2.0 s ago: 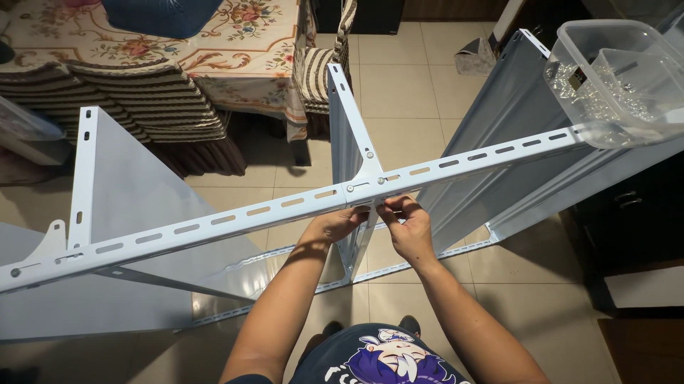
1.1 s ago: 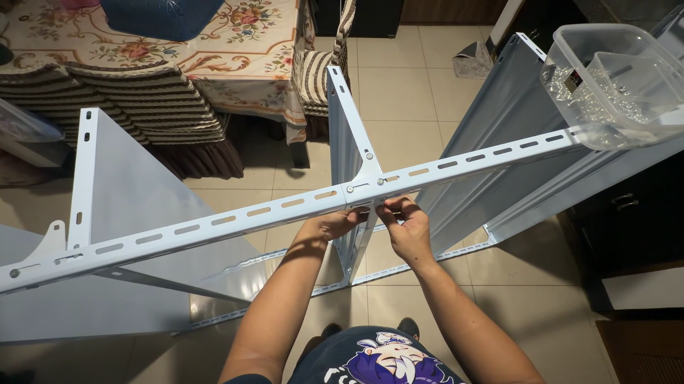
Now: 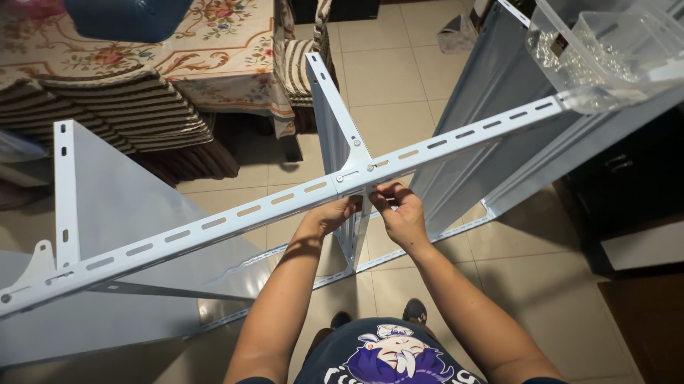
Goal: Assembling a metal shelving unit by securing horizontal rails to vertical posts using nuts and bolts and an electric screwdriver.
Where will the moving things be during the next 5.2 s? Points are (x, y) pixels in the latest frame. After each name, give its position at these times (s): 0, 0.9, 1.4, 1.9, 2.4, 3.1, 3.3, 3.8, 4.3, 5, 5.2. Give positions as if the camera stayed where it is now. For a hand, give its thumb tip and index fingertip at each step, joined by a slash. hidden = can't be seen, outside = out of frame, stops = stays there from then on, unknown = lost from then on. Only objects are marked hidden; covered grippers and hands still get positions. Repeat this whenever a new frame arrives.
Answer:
orange and black electric screwdriver: hidden hidden (428, 180) (428, 180) (428, 180) (428, 163) (451, 161) (508, 234) (486, 252) (447, 240) (444, 238)
left hand: (355, 189)/(365, 196) (431, 260)/(427, 264) (506, 257)/(503, 261) (464, 210)/(458, 212) (437, 183)/(423, 182) (436, 169)/(423, 165) (451, 169)/(448, 157) (504, 233)/(511, 227) (478, 247)/(474, 233) (396, 184)/(397, 182) (395, 185)/(400, 186)
right hand: (375, 195)/(378, 194) (481, 240)/(476, 233) (542, 231)/(537, 229) (486, 203)/(482, 203) (463, 203)/(461, 202) (474, 202)/(472, 201) (484, 198)/(485, 194) (508, 238)/(510, 220) (490, 263)/(486, 251) (434, 258)/(450, 226) (431, 255)/(447, 223)

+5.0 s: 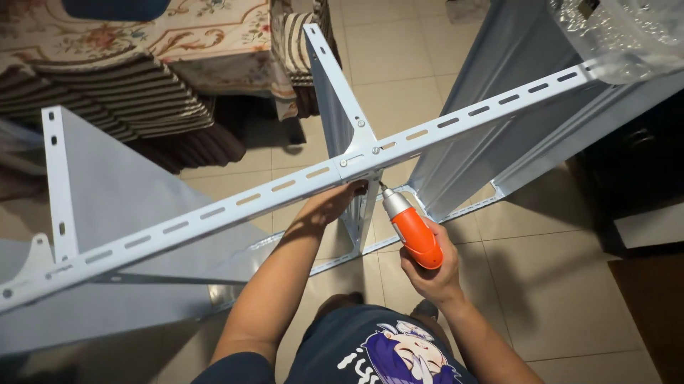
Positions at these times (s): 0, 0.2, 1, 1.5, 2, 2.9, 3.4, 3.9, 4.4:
left hand: (363, 174)/(366, 171) (366, 174)/(372, 173) (366, 174)/(376, 172) (370, 179)/(376, 175) (371, 178)/(378, 177) (351, 163)/(371, 154) (351, 161)/(368, 154) (370, 164)/(376, 161) (374, 155)/(375, 161)
right hand: (402, 257)/(419, 222) (398, 255)/(415, 219) (399, 253)/(417, 221) (395, 253)/(416, 216) (398, 250)/(412, 217) (413, 243)/(424, 206) (407, 241)/(420, 204) (403, 237)/(418, 202) (413, 229)/(420, 199)

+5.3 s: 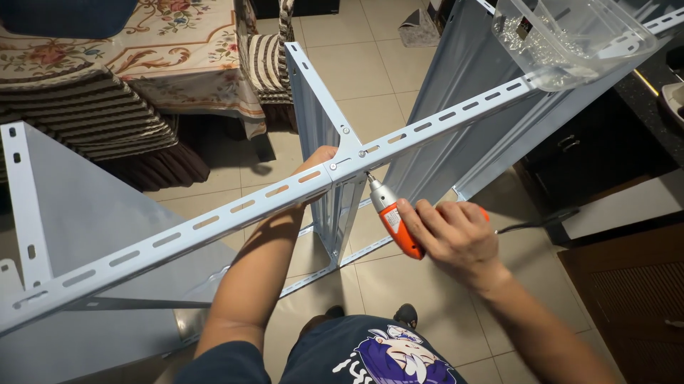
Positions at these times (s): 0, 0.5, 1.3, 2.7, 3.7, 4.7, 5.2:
orange and black electric screwdriver: (406, 229) (437, 146) (384, 97) (370, 66) (358, 75) (352, 84) (356, 95)
left hand: (353, 164)/(358, 169) (354, 160)/(362, 156) (345, 156)/(361, 163) (346, 156)/(352, 155) (344, 146)/(347, 145) (344, 143)/(347, 139) (327, 159)/(334, 156)
right hand: (427, 222)/(403, 199) (434, 181)/(422, 137) (399, 134)/(388, 121) (408, 95)/(375, 83) (387, 110)/(380, 94) (396, 93)/(364, 90) (361, 131)/(351, 66)

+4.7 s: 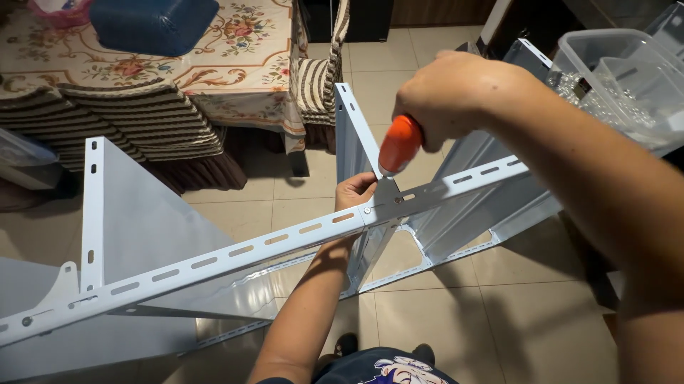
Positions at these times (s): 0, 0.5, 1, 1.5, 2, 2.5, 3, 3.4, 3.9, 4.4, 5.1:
orange and black electric screwdriver: (403, 141) (406, 156) (393, 207) (403, 201) (461, 209) (487, 217) (487, 217) (487, 217) (487, 217) hidden hidden
left hand: (382, 180)/(385, 176) (363, 193)/(369, 190) (352, 235)/(356, 231) (350, 260)/(355, 256) (387, 278)/(392, 272) (431, 297)/(434, 295) (512, 293)/(514, 290) (483, 289)/(482, 283) outside outside outside
right hand: (444, 146)/(411, 138) (403, 179)/(402, 119) (393, 223)/(384, 167) (408, 225)/(391, 161) (449, 216)/(451, 152) (558, 216)/(586, 176) outside (525, 275)/(520, 264) (422, 369)/(411, 368) outside outside

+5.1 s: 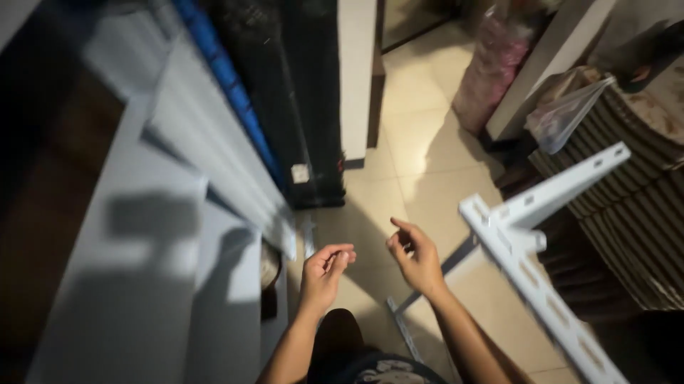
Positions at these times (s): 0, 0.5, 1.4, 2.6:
left hand: (344, 251)/(349, 245) (372, 148)/(377, 149) (415, 71)/(418, 74) (339, 74)/(339, 72)
right hand: (390, 238)/(391, 221) (411, 182)/(431, 165) (460, 101)/(466, 96) (388, 59)/(384, 51)

